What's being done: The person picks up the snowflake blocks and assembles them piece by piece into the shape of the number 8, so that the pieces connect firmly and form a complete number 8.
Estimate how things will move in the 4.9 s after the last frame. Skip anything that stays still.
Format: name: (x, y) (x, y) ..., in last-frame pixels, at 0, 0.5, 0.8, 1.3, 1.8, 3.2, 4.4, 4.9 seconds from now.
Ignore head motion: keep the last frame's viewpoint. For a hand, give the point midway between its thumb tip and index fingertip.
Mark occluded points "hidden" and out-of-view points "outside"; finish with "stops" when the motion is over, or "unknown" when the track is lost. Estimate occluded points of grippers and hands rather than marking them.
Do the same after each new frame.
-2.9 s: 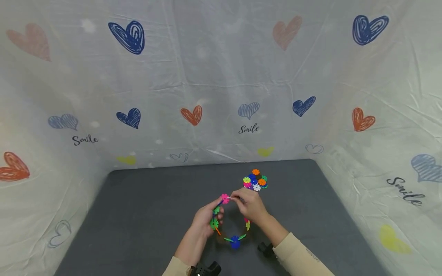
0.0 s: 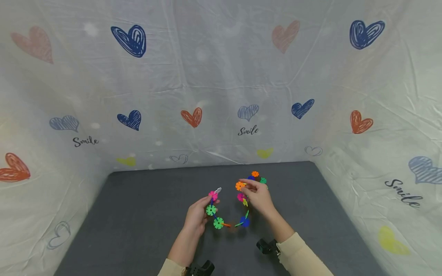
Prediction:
multicolored snowflake block ring: (228, 211) (226, 216) stops
orange snowflake block: (240, 186) (227, 193) (227, 194) (227, 197) (227, 195) (213, 195) (216, 197) (219, 197)
blue snowflake block: (261, 189) (261, 189) (261, 189) (261, 189) (261, 189) (261, 189) (261, 188) (235, 194)
right hand: (239, 184) (225, 191) (224, 191) (225, 194) (227, 193) (266, 184) (261, 190) (236, 196)

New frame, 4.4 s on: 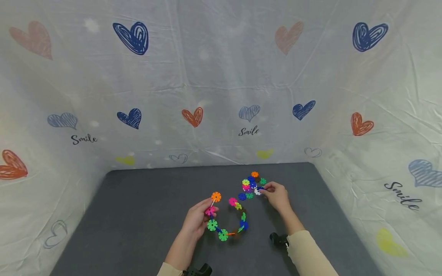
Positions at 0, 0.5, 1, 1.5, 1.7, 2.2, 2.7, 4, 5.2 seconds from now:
multicolored snowflake block ring: (227, 217) (228, 218) (228, 220) (230, 223) (230, 225) (230, 225) (230, 219) (228, 222) (229, 223)
orange snowflake block: (216, 197) (219, 197) (220, 197) (222, 201) (223, 203) (223, 203) (219, 197) (220, 207) (220, 209)
blue snowflake block: (261, 189) (236, 195) (229, 197) (230, 200) (230, 201) (231, 201) (226, 195) (225, 203) (225, 204)
left hand: (210, 199) (213, 199) (215, 199) (216, 203) (217, 205) (218, 205) (214, 199) (221, 203) (221, 203)
right hand: (261, 190) (236, 197) (229, 200) (228, 201) (229, 203) (228, 204) (234, 202) (228, 201) (228, 202)

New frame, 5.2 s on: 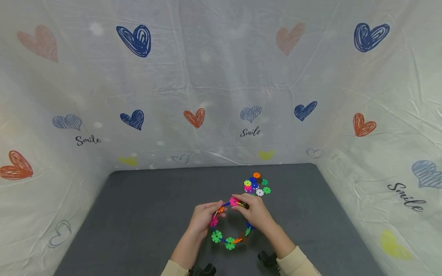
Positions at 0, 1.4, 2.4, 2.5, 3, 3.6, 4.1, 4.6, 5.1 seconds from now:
multicolored snowflake block ring: (231, 223) (229, 221) (221, 211) stops
orange snowflake block: (222, 209) (220, 207) (211, 199) stops
blue snowflake block: (227, 204) (225, 203) (216, 196) stops
blue snowflake block: hidden hidden (244, 197) (244, 197) (243, 197) (243, 204) (245, 206) (250, 212) (243, 214)
left hand: (222, 203) (221, 201) (200, 203) (202, 202) (225, 224) (229, 227) (225, 219) (190, 206) (227, 221)
right hand: (230, 202) (230, 199) (236, 222) (241, 219) (241, 198) (245, 206) (247, 208) (251, 213) (244, 213)

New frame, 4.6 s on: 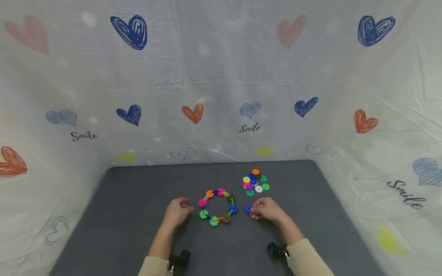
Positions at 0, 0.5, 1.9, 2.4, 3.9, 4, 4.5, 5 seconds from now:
multicolored snowflake block ring: (218, 207) (218, 207) (216, 202) (210, 211) (210, 208) stops
orange snowflake block: (210, 194) (210, 194) (204, 197) (196, 220) hidden hidden (198, 207) (201, 198)
blue snowflake block: (215, 192) (215, 192) (208, 193) (197, 212) (200, 202) (200, 202) (202, 201) (206, 194)
blue snowflake block: (249, 209) (242, 211) (233, 206) hidden (226, 202) (226, 203) (227, 204) (228, 206)
left hand: (188, 203) (226, 218) (228, 212) (226, 201) (224, 204) stops
right hand: (250, 210) (243, 210) (234, 207) (249, 194) (237, 198) (235, 198) (232, 198) (231, 202)

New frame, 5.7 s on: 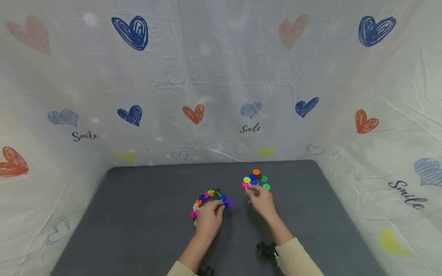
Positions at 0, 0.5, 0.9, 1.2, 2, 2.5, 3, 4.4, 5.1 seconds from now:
multicolored snowflake block ring: (209, 208) (209, 208) (210, 208) (209, 208) (208, 207) (209, 209) (210, 208) (213, 205) (202, 213)
orange snowflake block: (198, 202) (198, 203) (198, 203) (197, 203) (198, 200) (200, 202) (200, 200) (204, 198) (185, 211)
blue snowflake block: (202, 198) (201, 197) (201, 198) (201, 198) (202, 195) (204, 197) (205, 196) (208, 193) (189, 205)
white snowflake block: (259, 189) (259, 189) (259, 193) (244, 199) (235, 204) (235, 207) (235, 207) (238, 206) (228, 202)
left hand: (223, 205) (223, 207) (225, 202) (228, 202) (229, 205) (230, 208) (228, 204) (232, 205) (221, 202)
right hand: (245, 189) (256, 192) (257, 194) (242, 200) (234, 207) (234, 210) (233, 210) (236, 210) (249, 195)

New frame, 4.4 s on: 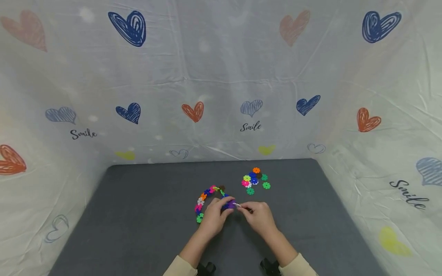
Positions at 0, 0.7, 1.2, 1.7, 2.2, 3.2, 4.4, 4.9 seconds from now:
multicolored snowflake block ring: (213, 204) (201, 212) (201, 212) (200, 212) (201, 212) (197, 214) stops
orange snowflake block: (203, 196) (185, 209) (184, 209) (185, 209) (183, 210) (180, 214) stops
blue snowflake block: (207, 192) (188, 203) (188, 203) (189, 203) (187, 204) (183, 208) stops
purple snowflake block: (231, 205) (222, 201) hidden hidden hidden hidden hidden hidden
white snowflake block: (238, 205) (228, 201) (230, 203) (228, 202) (227, 200) hidden hidden hidden
teal green snowflake block: (250, 191) (250, 192) (242, 198) (234, 204) (233, 200) (228, 203) stops
light green snowflake block: (267, 185) (267, 185) (267, 185) (267, 185) (267, 185) (255, 195) (236, 204) (236, 205)
left hand: (232, 204) (221, 200) (227, 202) (226, 201) (225, 199) (227, 202) stops
right hand: (236, 209) (248, 194) (242, 199) (234, 202) (237, 194) (254, 197) (235, 208) (235, 209)

